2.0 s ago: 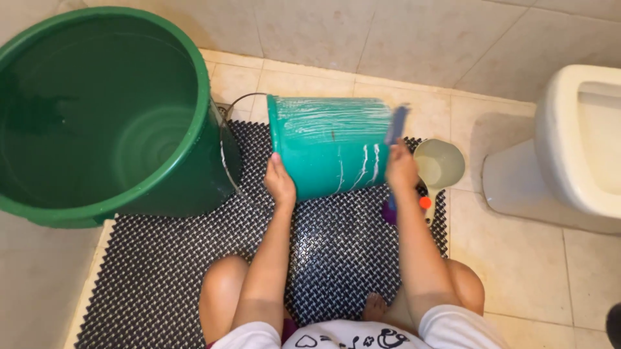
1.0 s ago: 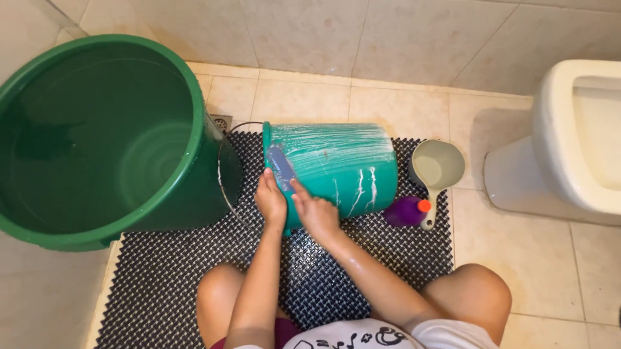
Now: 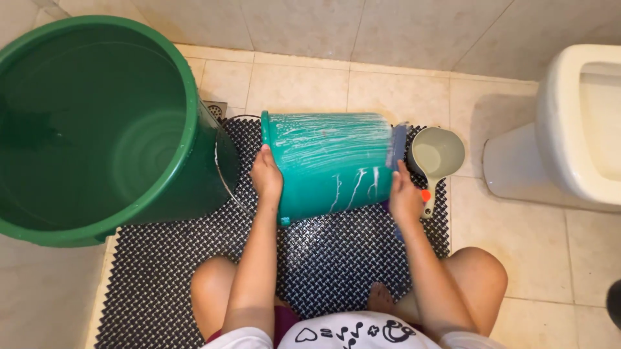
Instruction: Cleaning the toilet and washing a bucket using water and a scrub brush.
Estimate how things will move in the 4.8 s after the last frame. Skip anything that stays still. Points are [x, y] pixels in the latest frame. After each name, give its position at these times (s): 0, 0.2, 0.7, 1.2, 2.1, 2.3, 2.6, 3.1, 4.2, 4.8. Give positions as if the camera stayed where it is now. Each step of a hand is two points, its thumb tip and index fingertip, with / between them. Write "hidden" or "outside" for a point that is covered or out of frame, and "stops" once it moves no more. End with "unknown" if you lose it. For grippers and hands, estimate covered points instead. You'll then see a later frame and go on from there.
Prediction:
teal plastic bucket: [328, 163] [334, 162] [329, 156] [331, 161] [333, 177] [329, 174] [325, 159] [314, 146] stops
blue scrub brush: [398, 159] [334, 162] [399, 150] [294, 166] [281, 140] [273, 129] [277, 140] [275, 149] [370, 140] [307, 143]
left hand: [265, 145]/[270, 150] [269, 142]/[278, 147] [272, 158]/[277, 166] [266, 153]/[278, 156] [282, 203]/[289, 205] [281, 207]/[286, 210] [273, 177]/[282, 179] [267, 184]/[255, 179] [253, 148]/[259, 151] [253, 144]/[261, 149]
right hand: [390, 172]/[397, 159] [336, 181]/[338, 174] [394, 157]/[396, 151] [304, 180]/[303, 165] [278, 141]/[278, 142] [269, 126]/[274, 129] [279, 150]/[278, 142] [280, 168]/[281, 150] [366, 149]/[367, 141] [316, 153]/[317, 154]

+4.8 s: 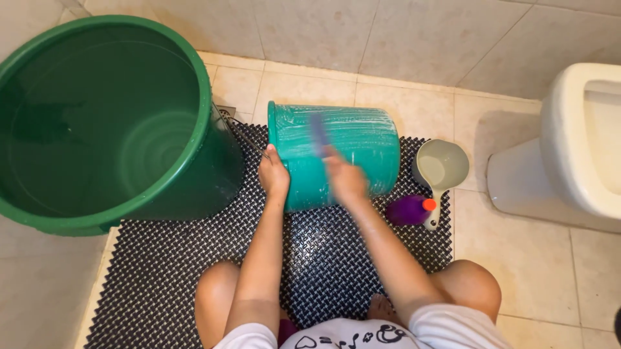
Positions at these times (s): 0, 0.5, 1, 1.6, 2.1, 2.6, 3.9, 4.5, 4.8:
blue scrub brush: [323, 147] [304, 156] [384, 143] [401, 149] [319, 150] [296, 155] [368, 159] [378, 148] [328, 138]
left hand: [269, 146]/[276, 152] [278, 131]/[284, 144] [284, 157]/[286, 157] [280, 139]/[287, 151] [282, 152]/[288, 150] [281, 169]/[291, 174] [274, 151]/[281, 162] [279, 151]/[280, 161] [279, 154]/[280, 164]
right hand: [332, 157]/[332, 159] [313, 171]/[317, 160] [376, 152]/[377, 146] [398, 155]/[401, 148] [323, 165]/[327, 152] [298, 173]/[299, 156] [363, 173]/[363, 162] [373, 156]/[372, 157] [338, 148]/[335, 146]

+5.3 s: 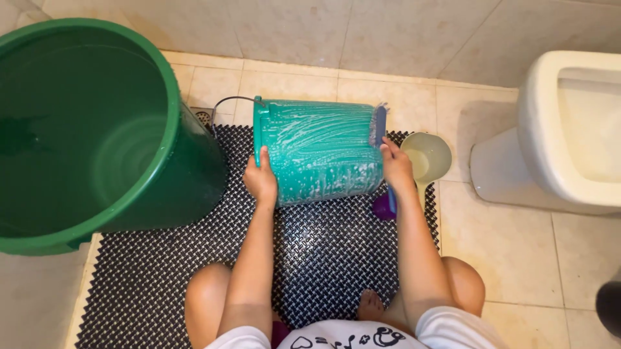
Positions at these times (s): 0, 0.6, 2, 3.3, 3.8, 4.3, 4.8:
teal plastic bucket: [318, 150] [315, 153] [318, 112] [312, 135] [307, 140] [301, 132] [302, 131]
blue scrub brush: [380, 139] [390, 120] [399, 143] [358, 134] [272, 141] [277, 151] [271, 134]
left hand: [264, 148]/[263, 162] [238, 149]/[241, 167] [252, 123]/[259, 135] [269, 156]/[280, 165] [269, 163]/[278, 170] [282, 169]/[283, 172] [285, 166]/[283, 170]
right hand: [387, 144]/[388, 138] [408, 132]/[408, 149] [408, 139]/[401, 158] [358, 143]/[363, 161] [275, 146]/[292, 154] [279, 154]/[299, 157] [276, 143]/[296, 146]

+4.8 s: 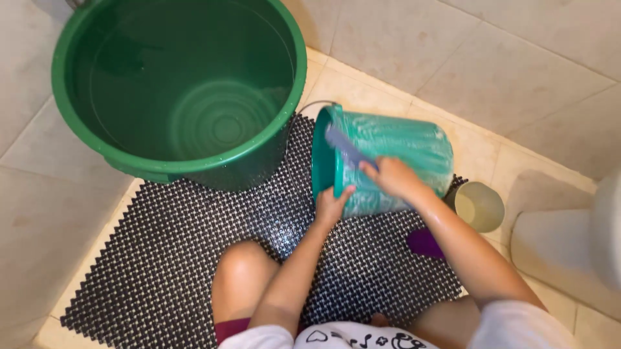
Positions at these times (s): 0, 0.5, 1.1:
teal plastic bucket: [382, 161] [413, 158] [417, 172]
blue scrub brush: [356, 156] [369, 155] [399, 252]
left hand: [354, 190]/[348, 191] [367, 205]/[357, 197] [376, 160]/[369, 153]
right hand: [360, 168]/[375, 176] [373, 166]/[387, 173] [389, 248]/[400, 255]

